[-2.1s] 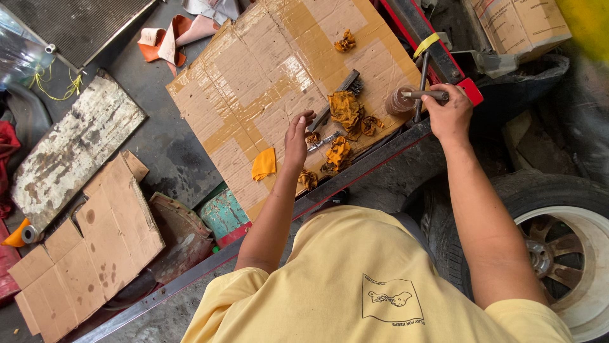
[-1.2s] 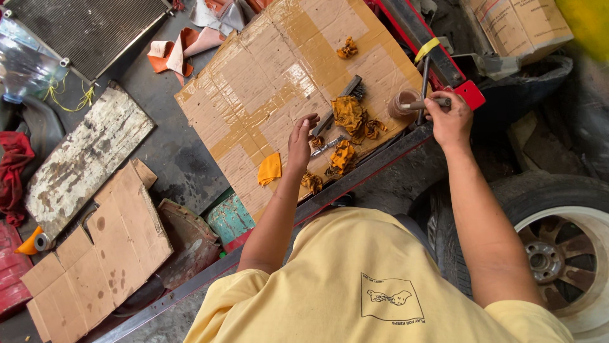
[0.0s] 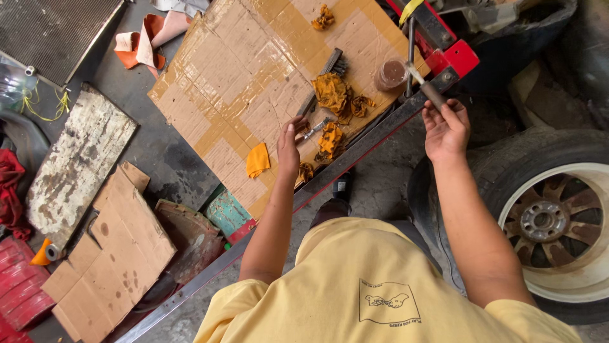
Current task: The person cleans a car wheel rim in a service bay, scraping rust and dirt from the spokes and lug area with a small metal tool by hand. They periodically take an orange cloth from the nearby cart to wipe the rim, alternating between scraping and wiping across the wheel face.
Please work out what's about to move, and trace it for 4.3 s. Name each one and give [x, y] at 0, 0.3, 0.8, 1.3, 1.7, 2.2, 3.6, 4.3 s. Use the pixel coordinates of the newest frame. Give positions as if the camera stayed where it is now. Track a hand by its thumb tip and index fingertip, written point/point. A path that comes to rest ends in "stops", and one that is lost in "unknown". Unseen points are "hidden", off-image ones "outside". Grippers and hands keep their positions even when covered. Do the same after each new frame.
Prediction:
small metal scraper tool with brown handle: [427, 88] [414, 95] [413, 96] [413, 97] [447, 109] [535, 180] [532, 278] [535, 255]
left hand: [290, 120]/[302, 111] [294, 117]/[305, 108] [297, 110]/[308, 101] [294, 104]/[305, 94] [324, 101]/[335, 90] [428, 149]/[433, 138] [567, 161]/[562, 161] [575, 165]/[594, 136]
right hand: [442, 103]/[447, 98] [435, 107]/[439, 101] [434, 110]/[435, 104] [429, 110]/[430, 104] [462, 126]/[465, 118] [566, 195]/[569, 188] [516, 288]/[524, 276] [532, 262]/[524, 255]

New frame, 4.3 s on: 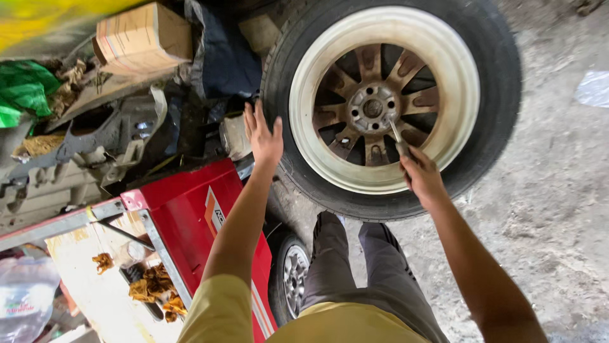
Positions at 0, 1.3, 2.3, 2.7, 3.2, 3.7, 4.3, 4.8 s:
small metal scraper tool with brown handle: [401, 142] [329, 130] [331, 124] [330, 130] [329, 126] [328, 135] [329, 134] [326, 127]
left hand: [281, 106]/[254, 84] [274, 108]/[253, 104] stops
right hand: [403, 154]/[400, 149] [335, 133]/[338, 137] [343, 135]/[337, 120] [335, 137]/[333, 123] [339, 141]/[338, 130] [334, 142]/[332, 130] [331, 140]/[330, 125] [334, 140]/[333, 124]

